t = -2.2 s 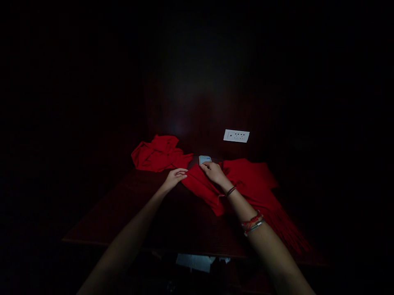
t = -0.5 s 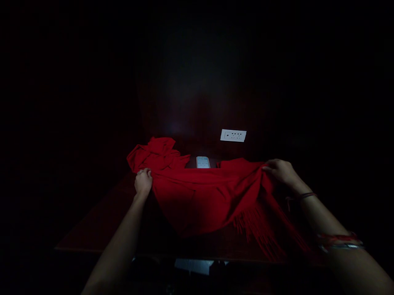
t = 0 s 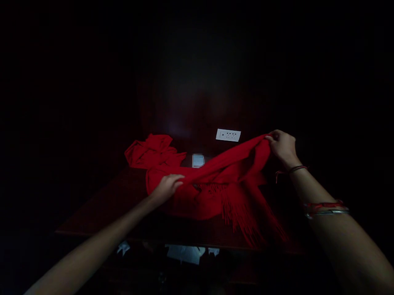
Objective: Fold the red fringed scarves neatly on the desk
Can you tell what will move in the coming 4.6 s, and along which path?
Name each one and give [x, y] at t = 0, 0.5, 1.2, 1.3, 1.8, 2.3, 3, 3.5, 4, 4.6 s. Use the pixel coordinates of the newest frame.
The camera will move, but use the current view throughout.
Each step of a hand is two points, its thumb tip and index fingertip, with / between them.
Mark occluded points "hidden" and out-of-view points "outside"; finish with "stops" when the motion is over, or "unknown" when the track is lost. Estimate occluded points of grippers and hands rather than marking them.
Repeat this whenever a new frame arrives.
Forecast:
red fringed scarf: [200, 187] [183, 198] [181, 195] [181, 192] [183, 197] [184, 162] [171, 197] [171, 184] [174, 182] [169, 176]
left hand: [182, 182]/[187, 179] [159, 171]/[163, 170] [184, 179]/[191, 177] [175, 173]/[182, 170] [201, 180]/[202, 178] [151, 132]/[158, 131] [187, 163]/[184, 168] [166, 144]/[165, 147] [160, 149]/[157, 152] [164, 151]/[161, 156]
right hand: [265, 136]/[266, 137] [224, 188]/[221, 184] [222, 194]/[221, 193] [223, 195]/[225, 197] [208, 179]/[216, 181] [260, 144]/[264, 150] [188, 182]/[188, 179] [215, 176]/[214, 178] [227, 180]/[227, 180] [225, 165]/[223, 163]

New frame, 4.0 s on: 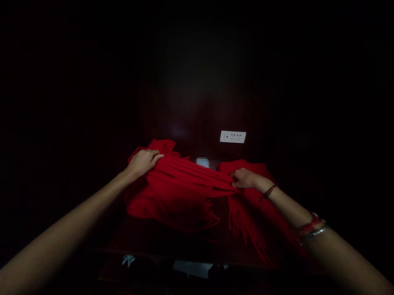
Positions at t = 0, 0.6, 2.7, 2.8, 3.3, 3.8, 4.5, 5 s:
red fringed scarf: [177, 190] [169, 188] [184, 157] [182, 162] [174, 160] [179, 187] [162, 173] [154, 145]
left hand: [162, 156]/[159, 159] [166, 158]/[163, 162] [128, 108]/[123, 107] [139, 106]/[136, 107] [157, 107]/[158, 112] unknown
right hand: [234, 186]/[233, 186] [231, 169]/[229, 167] [269, 148]/[265, 142] [254, 147]/[249, 139] [199, 142]/[195, 141] [225, 163]/[224, 163] [235, 172]/[234, 168] [264, 123]/[265, 120]

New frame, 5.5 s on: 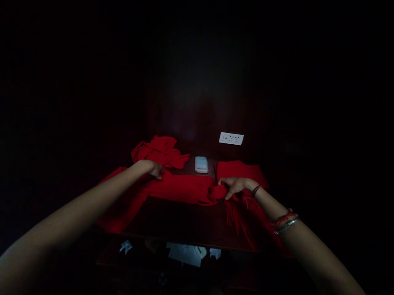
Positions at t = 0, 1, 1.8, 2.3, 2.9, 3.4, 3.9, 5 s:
red fringed scarf: [175, 188] [177, 188] [159, 184] [169, 182] [146, 191] [141, 189] [142, 190] [157, 188]
left hand: [162, 181]/[165, 175] [195, 170]/[195, 170] [195, 161]/[195, 156] [170, 154]/[170, 155] [190, 166]/[191, 166] [187, 159]/[185, 163] [172, 152]/[172, 154] [210, 180]/[208, 180]
right hand: [227, 198]/[220, 190] [206, 179]/[205, 180] [212, 165]/[212, 165] [228, 172]/[230, 173] [221, 179]/[223, 176] [193, 166]/[190, 167] [199, 172]/[196, 171] [233, 174]/[233, 173]

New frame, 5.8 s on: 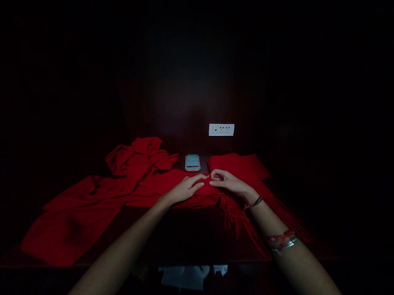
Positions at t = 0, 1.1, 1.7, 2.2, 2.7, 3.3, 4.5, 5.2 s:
left hand: [204, 183]/[208, 181] [197, 176]/[199, 179] [198, 177]/[199, 179] [196, 176]/[198, 178] [197, 176]/[197, 177] [200, 179]/[200, 180] [201, 180]/[199, 180] [203, 182]/[202, 182]
right hand: [211, 184]/[211, 180] [212, 175]/[214, 181] [207, 184]/[205, 177] [209, 181]/[207, 175] [211, 179]/[210, 176] [206, 184]/[205, 175] [205, 186]/[202, 176] [204, 183]/[202, 181]

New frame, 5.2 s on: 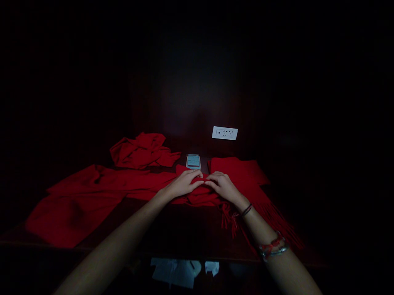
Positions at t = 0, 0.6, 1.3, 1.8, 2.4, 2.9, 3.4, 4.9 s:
left hand: [203, 182]/[202, 181] [202, 179]/[201, 180] [196, 173]/[197, 174] [199, 177]/[201, 176] [201, 180]/[200, 179] [198, 176]/[196, 176] [200, 180]/[198, 177] [198, 175]/[198, 176]
right hand: [204, 183]/[203, 181] [204, 182]/[203, 181] [215, 173]/[214, 176] [203, 184]/[201, 177] [207, 183]/[205, 175] [216, 178]/[215, 177] [214, 174]/[213, 175] [210, 178]/[208, 178]

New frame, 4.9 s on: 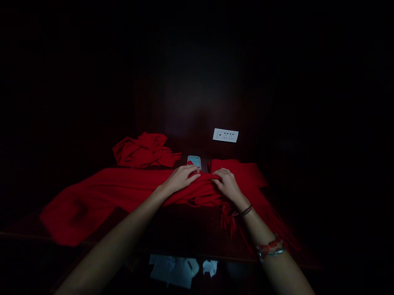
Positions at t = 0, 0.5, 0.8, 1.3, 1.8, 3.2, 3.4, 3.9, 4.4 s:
red fringed scarf: [142, 188] [142, 188] [143, 188] [148, 187] [158, 186] [176, 195] [179, 192] stops
right hand: [210, 178]/[209, 179] [209, 177]/[207, 175] [211, 177]/[209, 178] [210, 177]/[209, 178] [215, 175]/[213, 176] [206, 180]/[204, 179] [215, 173]/[214, 172] [215, 175]/[213, 173] [214, 174]/[212, 176]

